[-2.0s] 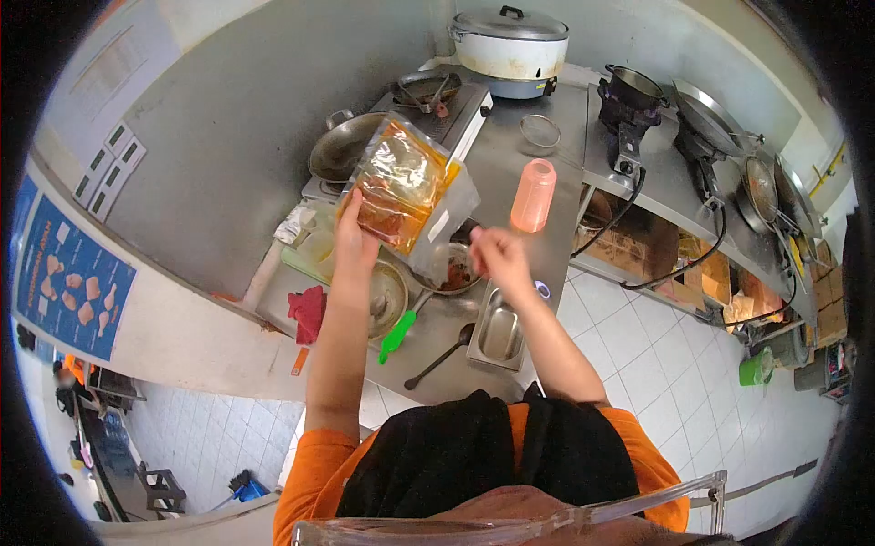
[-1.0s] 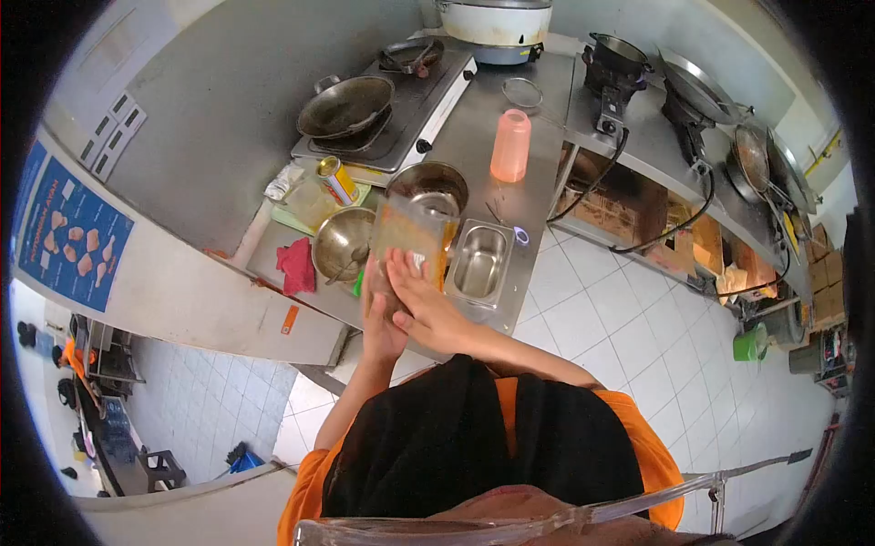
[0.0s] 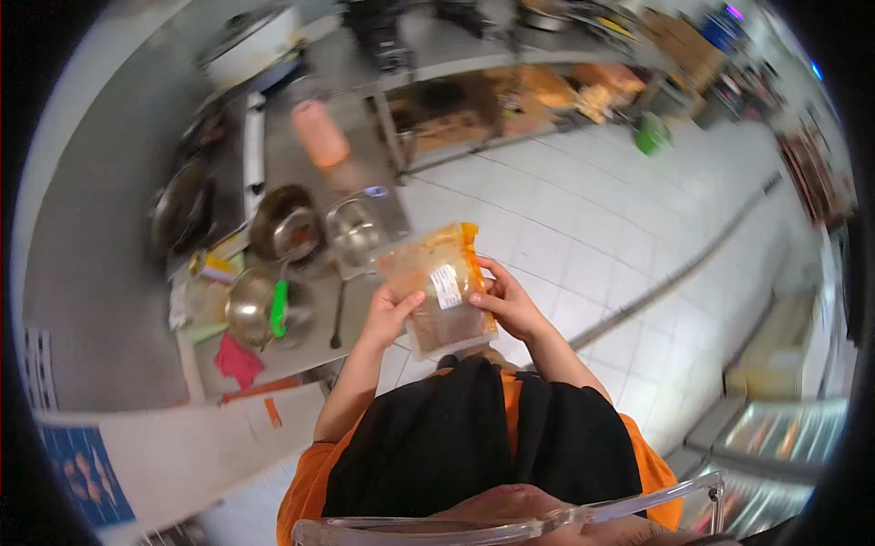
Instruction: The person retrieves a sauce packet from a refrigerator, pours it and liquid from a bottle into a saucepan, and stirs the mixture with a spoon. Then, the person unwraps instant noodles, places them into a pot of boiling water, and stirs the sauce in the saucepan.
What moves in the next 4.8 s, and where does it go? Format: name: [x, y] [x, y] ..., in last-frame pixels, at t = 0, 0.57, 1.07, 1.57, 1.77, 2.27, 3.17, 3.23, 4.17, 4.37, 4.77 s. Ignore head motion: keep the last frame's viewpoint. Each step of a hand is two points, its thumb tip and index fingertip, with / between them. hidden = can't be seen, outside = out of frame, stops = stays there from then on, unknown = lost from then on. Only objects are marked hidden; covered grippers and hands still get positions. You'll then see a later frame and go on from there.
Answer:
clear plastic packet of orange sauce: [439, 289] [719, 398] [760, 404] [792, 381] [796, 388] [806, 394] [807, 382] [806, 378] hidden hidden hidden
left hand: [422, 297]/[422, 281] [710, 394]/[724, 405] [762, 403]/[763, 399] [792, 381]/[792, 380] [796, 389]/[795, 388] [806, 393]/[805, 392] [808, 377]/[807, 378] [807, 373]/[806, 374] unknown
right hand: [477, 302]/[471, 266] [720, 415]/[724, 404] [761, 414]/[763, 410] [787, 440]/[782, 444] [794, 469]/[793, 476] unknown

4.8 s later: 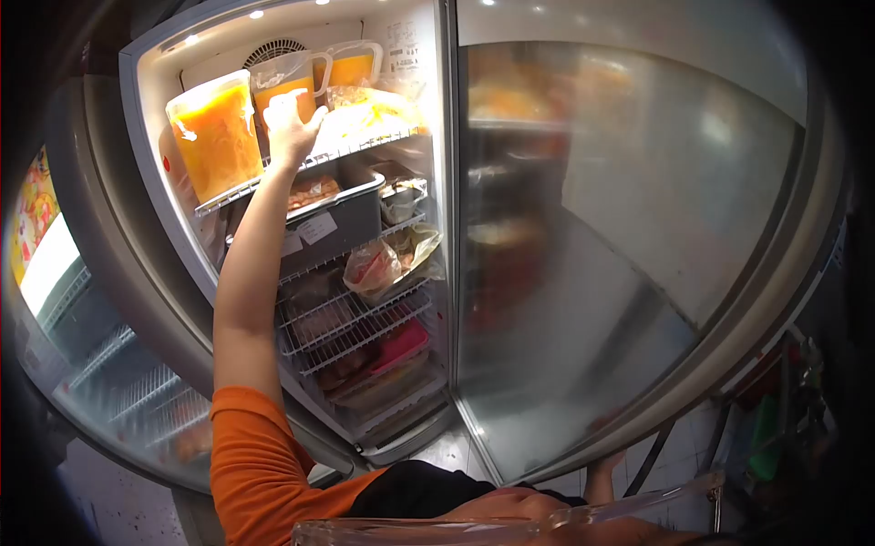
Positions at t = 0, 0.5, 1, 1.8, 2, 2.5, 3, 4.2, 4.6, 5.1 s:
glass refrigerator door: [622, 253] [389, 246] [544, 379] stops
left hand: [323, 113]/[304, 94] [305, 524]/[278, 528] outside/[626, 544] [621, 462]/[614, 460] [647, 424]/[640, 422] [774, 385]/[771, 386] [809, 358]/[806, 364] [821, 368]/[819, 373] stops
right hand: [624, 430]/[616, 417] [438, 504]/[442, 481] outside/[584, 545] [731, 503]/[731, 500] [759, 466]/[759, 467] unknown

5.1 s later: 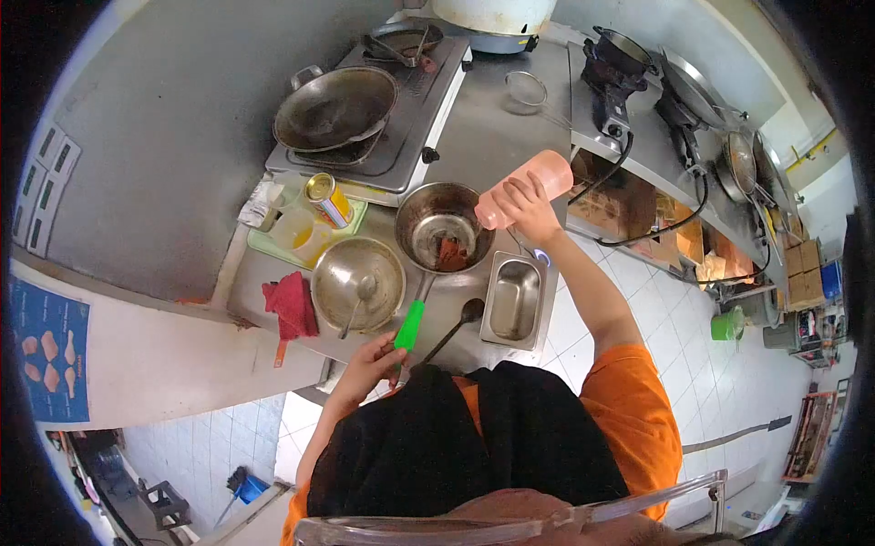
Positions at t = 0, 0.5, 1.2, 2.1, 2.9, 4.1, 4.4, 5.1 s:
pink plastic bottle: [524, 190] [521, 194] [524, 172] stops
steel saucepan with green handle: [444, 229] [443, 229] [435, 222] [356, 311] [662, 302] [659, 171] [661, 156] [660, 156]
long dark spoon: [450, 334] [450, 334] [450, 334] [466, 403] [675, 448] [691, 203] [681, 163] [673, 168]
left hand: [404, 352]/[410, 336] [401, 343]/[403, 333] [424, 353]/[427, 341] [341, 516]/[345, 493] [671, 398]/[671, 395] [681, 202]/[675, 202] [681, 175]/[677, 176] [669, 162]/[664, 162]
right hand: [513, 215]/[497, 195] [511, 222]/[499, 192] [543, 175]/[564, 166] [473, 443]/[470, 437] [685, 457]/[686, 453] [710, 215]/[706, 214] [701, 163]/[698, 161] [683, 160]/[682, 162]

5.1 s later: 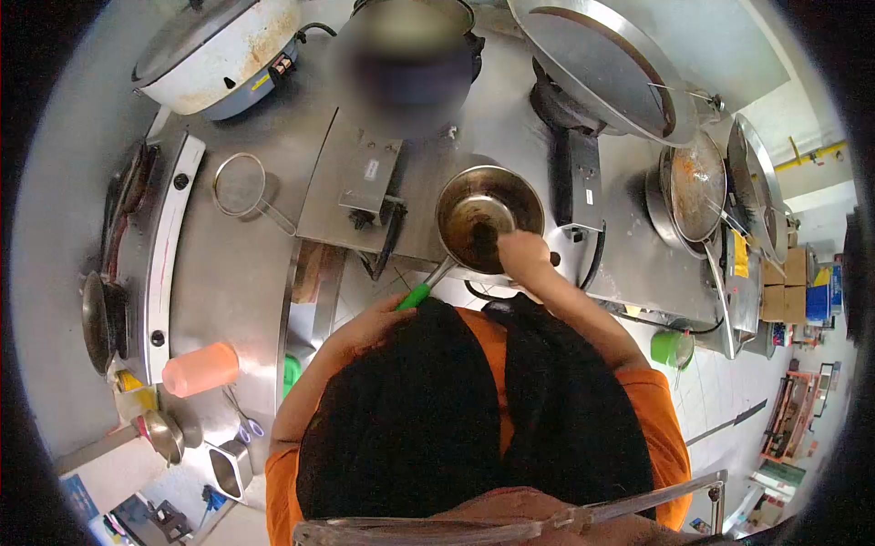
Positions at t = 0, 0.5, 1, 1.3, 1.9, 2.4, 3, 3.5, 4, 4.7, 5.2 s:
steel saucepan with green handle: [489, 218] [487, 218] [479, 222] [482, 217] [489, 220] [490, 230] [490, 235] [492, 235] [491, 236] stops
long dark spoon: [509, 244] [491, 240] [501, 217] [485, 227] [481, 230] [507, 211] [491, 239] [495, 239] [491, 235] [489, 244] [498, 250]
left hand: [410, 312]/[416, 298] [401, 306]/[408, 295] [388, 283]/[393, 291] [396, 280]/[402, 283] [403, 289]/[411, 287] [405, 298]/[413, 298] [402, 302]/[408, 303] [407, 304]/[413, 306] [409, 305]/[422, 303] [407, 310]/[417, 310] [408, 308]/[417, 309]
right hand: [506, 251]/[509, 250] [481, 250]/[484, 250] [503, 223]/[504, 223] [480, 230]/[484, 232] [469, 226]/[473, 229] [503, 213]/[504, 214] [476, 237]/[483, 235] [480, 235]/[483, 239] [485, 232]/[481, 240] [470, 240]/[476, 239] [477, 252]/[483, 254]

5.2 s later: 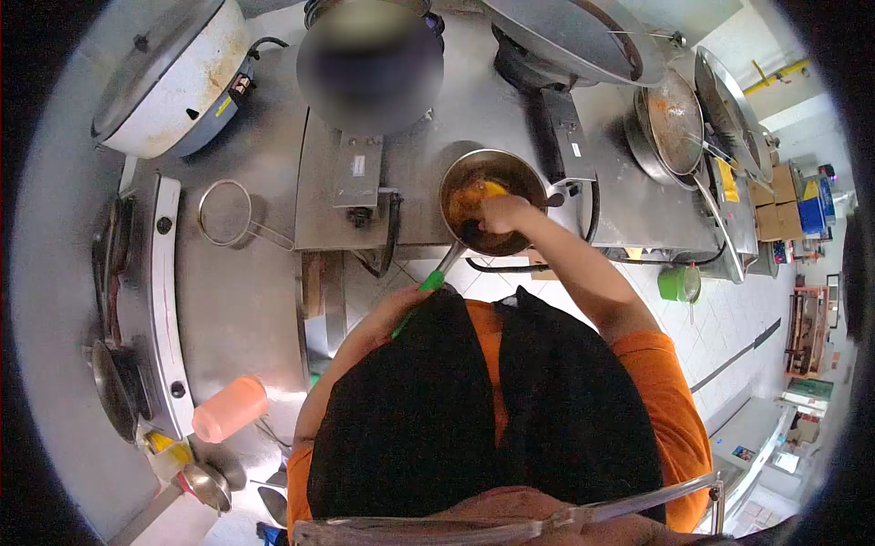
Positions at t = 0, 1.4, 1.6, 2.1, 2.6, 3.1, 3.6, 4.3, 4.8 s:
steel saucepan with green handle: [492, 202] [493, 198] [488, 196] [490, 199] [491, 202] [497, 205] [521, 221] [516, 224] [509, 219]
long dark spoon: [503, 217] [501, 210] [492, 206] [481, 207] [482, 208] [507, 217] [533, 227] hidden hidden
left hand: [433, 291]/[440, 291] [424, 292]/[433, 290] [422, 289]/[434, 289] [425, 295]/[439, 293] [418, 296]/[429, 296] [425, 282]/[431, 278] [513, 280]/[509, 275] [484, 281]/[478, 275] [423, 304]/[421, 299]
right hand: [482, 224]/[488, 225] [474, 202]/[475, 203] [472, 202]/[474, 204] [469, 213]/[477, 215] [474, 214]/[475, 215] [471, 227]/[479, 216] [495, 231]/[502, 220] [488, 221]/[488, 219] [491, 220]/[491, 221]

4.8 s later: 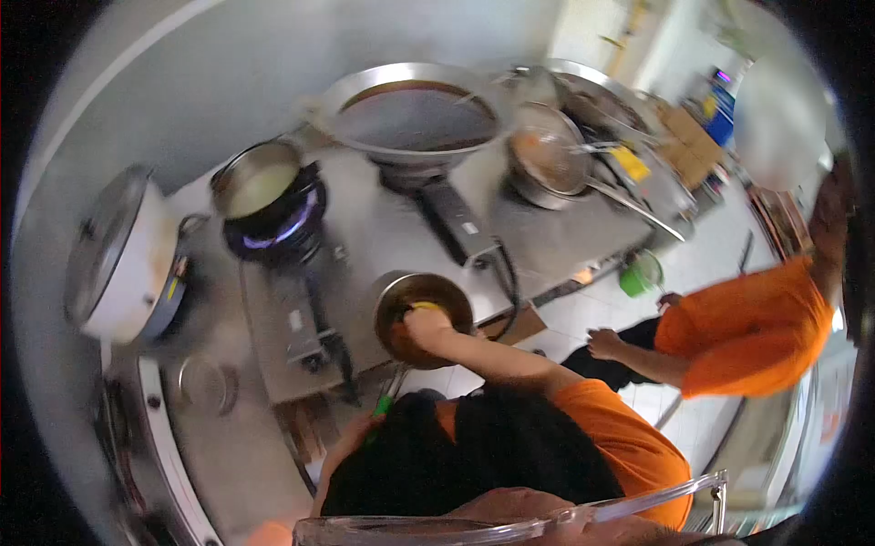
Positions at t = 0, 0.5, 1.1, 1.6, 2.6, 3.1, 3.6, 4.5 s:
steel saucepan with green handle: [424, 321] [403, 327] [394, 325] [392, 329] [394, 328] [400, 327] [409, 329] [403, 323]
long dark spoon: hidden [420, 320] [403, 323] [425, 336] [409, 337] [402, 331] [413, 341] [422, 312]
right hand: [414, 326]/[417, 326] [403, 323]/[406, 322] [399, 326]/[401, 326] [416, 342]/[414, 339] [396, 342]/[398, 342] [392, 337]/[394, 335] [406, 346]/[407, 344] [408, 310]/[406, 310]

